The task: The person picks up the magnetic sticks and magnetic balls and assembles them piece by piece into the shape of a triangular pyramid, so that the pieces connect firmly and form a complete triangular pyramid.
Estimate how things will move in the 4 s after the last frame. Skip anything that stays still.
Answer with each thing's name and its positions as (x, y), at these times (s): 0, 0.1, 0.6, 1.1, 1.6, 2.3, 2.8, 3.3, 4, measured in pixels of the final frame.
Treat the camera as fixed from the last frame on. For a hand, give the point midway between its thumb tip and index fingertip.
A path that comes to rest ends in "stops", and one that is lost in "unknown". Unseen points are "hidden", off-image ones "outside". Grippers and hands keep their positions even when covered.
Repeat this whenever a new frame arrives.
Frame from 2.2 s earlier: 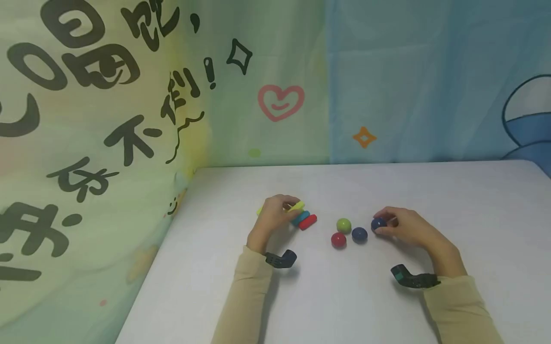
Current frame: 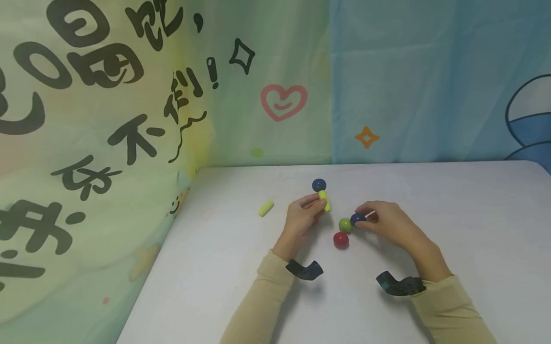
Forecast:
yellow-green magnetic stick: (325, 201) (325, 201) (328, 204) (316, 216) (321, 230) (314, 244) (287, 251) (291, 249) (296, 246)
dark blue magnetic ball: (319, 185) (318, 187) (318, 190) (321, 202) (327, 219) (322, 229) (289, 236) (291, 234) (294, 228)
dark blue magnetic ball: (358, 221) (350, 218) (338, 220) (310, 235) (314, 248) (297, 259) (283, 268) (290, 266) (298, 263)
left hand: (329, 197) (330, 198) (332, 200) (324, 212) (327, 227) (314, 253) (291, 257) (298, 263) (303, 264)
right hand: (360, 220) (354, 216) (343, 217) (352, 215) (356, 219) (350, 210) (322, 217) (320, 220) (326, 229)

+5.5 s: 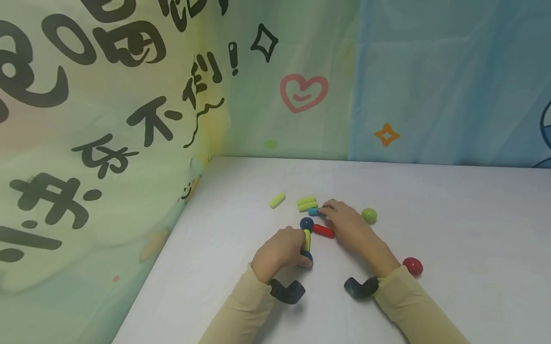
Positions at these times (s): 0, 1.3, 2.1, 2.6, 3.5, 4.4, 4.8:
light blue magnetic stick: (316, 212) (328, 239) (319, 249) stops
green magnetic ball: (368, 216) hidden hidden (365, 220) (338, 237) stops
right hand: (329, 216) (337, 237) (341, 229) (366, 219) (340, 236) (336, 220) (334, 220)

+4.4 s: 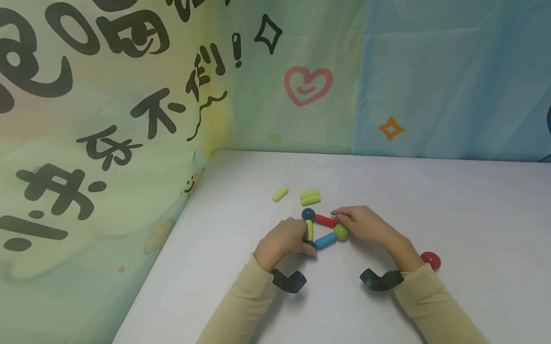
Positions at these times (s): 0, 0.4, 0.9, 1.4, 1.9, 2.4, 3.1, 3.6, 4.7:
yellow-green magnetic stick: (311, 200) (311, 200) (311, 200) (311, 200) (310, 201) (320, 200) (312, 227) (308, 231) (304, 232)
dark blue magnetic ball: (311, 247) (311, 246) (311, 246) (303, 245) (304, 246) (303, 246) (305, 244) (304, 245) (300, 250)
green magnetic ball: (341, 232) (341, 232) (339, 230) (335, 244) stops
left hand: (315, 248) (314, 248) (314, 248) (308, 244) (306, 246) (306, 245) (307, 243) (307, 243) (300, 247)
right hand: (339, 214) (337, 214) (335, 217) (336, 208) (319, 199) (328, 198) (320, 220) (315, 224) (290, 196)

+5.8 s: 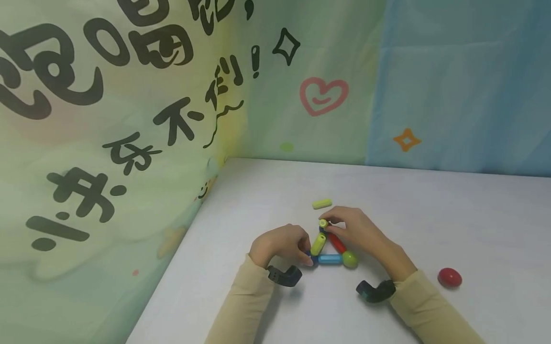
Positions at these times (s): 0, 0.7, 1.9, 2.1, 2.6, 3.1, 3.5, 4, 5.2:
yellow-green magnetic stick: (322, 204) (322, 204) (354, 221) (352, 230) (345, 238) stops
red magnetic ball: (449, 278) (449, 278) (449, 278) (449, 278) (449, 278) (449, 278) (449, 278) (449, 278) (403, 237)
left hand: (314, 257) (315, 257) (315, 253) (315, 251) (315, 251) (318, 231) (323, 231) (327, 232) (315, 250)
right hand: (328, 224) (336, 198) (357, 221) (356, 230) (348, 238) (345, 240) (343, 241) (344, 240) (400, 241)

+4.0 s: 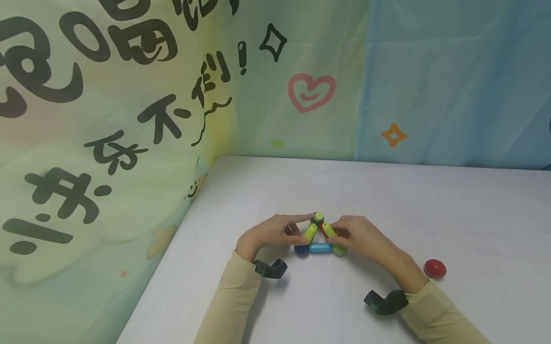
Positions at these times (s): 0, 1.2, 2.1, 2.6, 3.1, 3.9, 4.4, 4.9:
red magnetic ball: (435, 269) (390, 230) (320, 217) stops
left hand: (317, 228) (306, 246) stops
right hand: (334, 235) (388, 234) (326, 217) (322, 220) (328, 219) (322, 222) (324, 225) (327, 222)

